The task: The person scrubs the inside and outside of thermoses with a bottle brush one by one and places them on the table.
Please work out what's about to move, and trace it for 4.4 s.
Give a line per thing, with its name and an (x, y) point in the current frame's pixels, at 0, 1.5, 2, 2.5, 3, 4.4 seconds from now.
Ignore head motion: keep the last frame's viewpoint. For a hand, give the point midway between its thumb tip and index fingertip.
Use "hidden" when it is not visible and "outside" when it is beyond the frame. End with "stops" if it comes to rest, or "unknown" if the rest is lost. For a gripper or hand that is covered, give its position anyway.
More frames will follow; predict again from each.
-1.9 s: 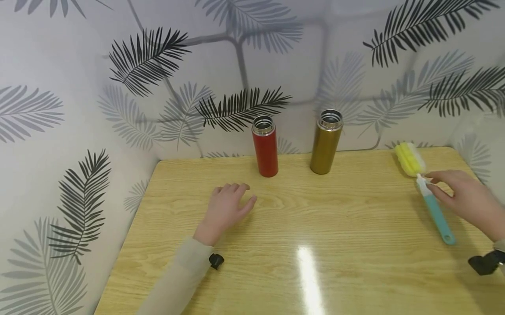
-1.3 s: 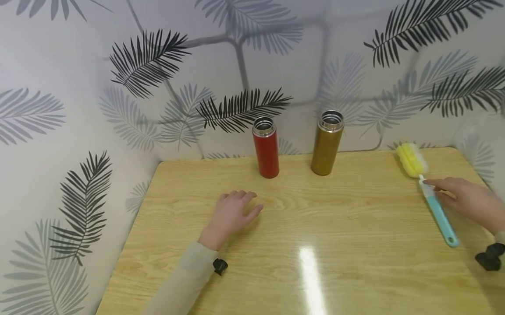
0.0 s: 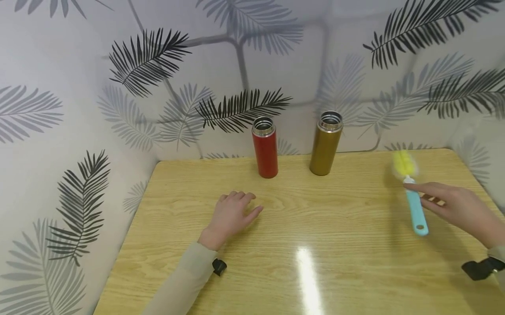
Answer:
red thermos: (266, 150) (266, 150) (266, 150) (266, 150) (266, 150) (284, 175)
bottle brush with yellow sponge and blue handle: (412, 191) (406, 172) (401, 167) (395, 164) (397, 157) (392, 173)
left hand: (259, 200) (258, 191) (257, 172) (259, 151) (265, 146) (284, 167)
right hand: (401, 192) (391, 164) (393, 157) (390, 155) stops

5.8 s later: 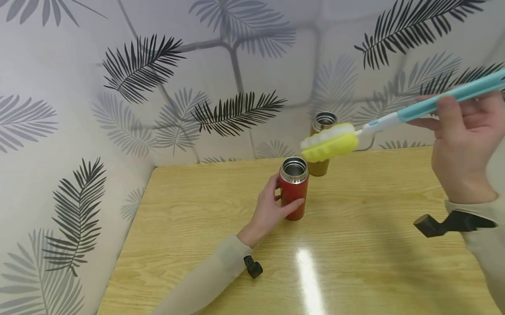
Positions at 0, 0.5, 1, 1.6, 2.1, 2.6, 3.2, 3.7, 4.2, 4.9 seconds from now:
red thermos: (294, 191) (294, 192) (294, 193) (294, 192) (294, 193) (294, 192) (282, 181) stops
bottle brush with yellow sponge and blue handle: (398, 117) (376, 115) (358, 110) (340, 113) (333, 116) (329, 122) (337, 124) (337, 131) (332, 140) (332, 145)
left hand: (293, 183) (293, 182) (294, 183) (294, 184) (295, 184) (295, 183) (287, 176) stops
right hand: (430, 97) (394, 97) (369, 91) (346, 94) (338, 99) (331, 108) (344, 106) (346, 115) (343, 124) (344, 129)

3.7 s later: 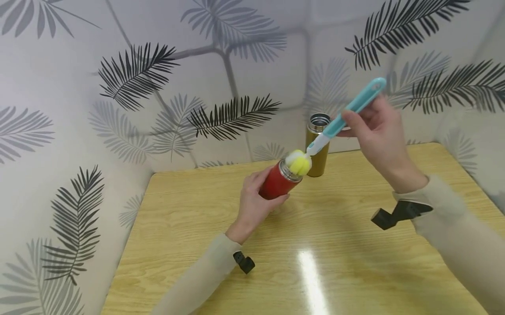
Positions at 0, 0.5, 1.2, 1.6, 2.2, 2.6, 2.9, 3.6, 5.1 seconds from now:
red thermos: (279, 182) (279, 182) (281, 183) (282, 183) (283, 183) stops
bottle brush with yellow sponge and blue handle: (330, 132) (325, 140) (325, 145) (325, 150) (321, 154) (314, 159) (309, 163) (308, 167) (306, 168)
right hand: (338, 115) (335, 125) (336, 130) (337, 135) (334, 139) (326, 145) (320, 151) (318, 159) (318, 159)

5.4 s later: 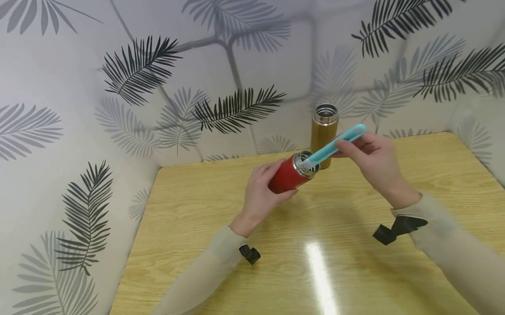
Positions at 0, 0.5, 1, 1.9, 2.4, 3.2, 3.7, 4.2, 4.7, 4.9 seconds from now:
red thermos: (290, 174) (288, 176) (290, 174) (289, 175) (287, 174) (283, 176) (285, 174) (282, 175) (275, 177) (277, 175)
bottle brush with yellow sponge and blue handle: (314, 159) (328, 149) (333, 147) (343, 141) (352, 135) (359, 132) (365, 128) (371, 127) (396, 117) (385, 112)
left hand: (289, 174) (288, 175) (289, 174) (288, 176) (287, 174) (283, 175) (284, 175) (282, 175) (275, 176) (274, 175)
right hand: (331, 146) (345, 131) (345, 132) (358, 124) (367, 117) (375, 114) (382, 111) (389, 111) (415, 100) (406, 102)

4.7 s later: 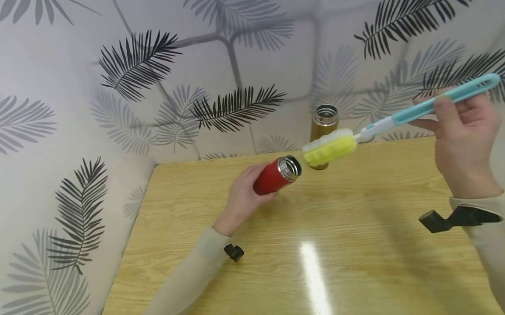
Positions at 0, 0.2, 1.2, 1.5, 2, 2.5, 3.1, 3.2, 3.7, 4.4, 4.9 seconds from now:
red thermos: (274, 177) (276, 175) (275, 171) (271, 167) (273, 167) (282, 173) (270, 174) (269, 176) (273, 177) (283, 184) (282, 183)
bottle brush with yellow sponge and blue handle: (398, 120) (387, 115) (370, 128) (374, 132) (373, 134) (368, 122) (377, 127) (381, 127) (389, 129) (374, 130) (364, 138)
left hand: (274, 176) (273, 175) (273, 171) (271, 168) (271, 167) (279, 173) (272, 165) (269, 164) (270, 164) (277, 168) (274, 167)
right hand: (418, 103) (408, 105) (388, 117) (391, 118) (394, 118) (396, 113) (397, 117) (399, 117) (416, 119) (412, 117) (402, 130)

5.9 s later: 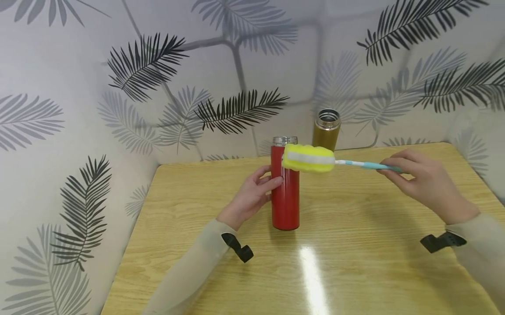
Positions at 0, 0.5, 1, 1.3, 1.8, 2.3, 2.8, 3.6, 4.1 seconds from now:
red thermos: (285, 184) (288, 183) (281, 174) (277, 168) (286, 177) (284, 176) (277, 165) (281, 173) (281, 172)
bottle brush with yellow sponge and blue handle: (348, 163) (342, 163) (336, 179) (336, 195) (338, 161) (336, 158) (332, 172) (338, 159) (338, 158)
left hand: (280, 171) (280, 172) (274, 165) (269, 159) (280, 167) (277, 166) (269, 158) (275, 167) (276, 164)
right hand: (373, 170) (362, 170) (358, 180) (358, 185) (363, 163) (358, 161) (354, 173) (361, 164) (361, 164)

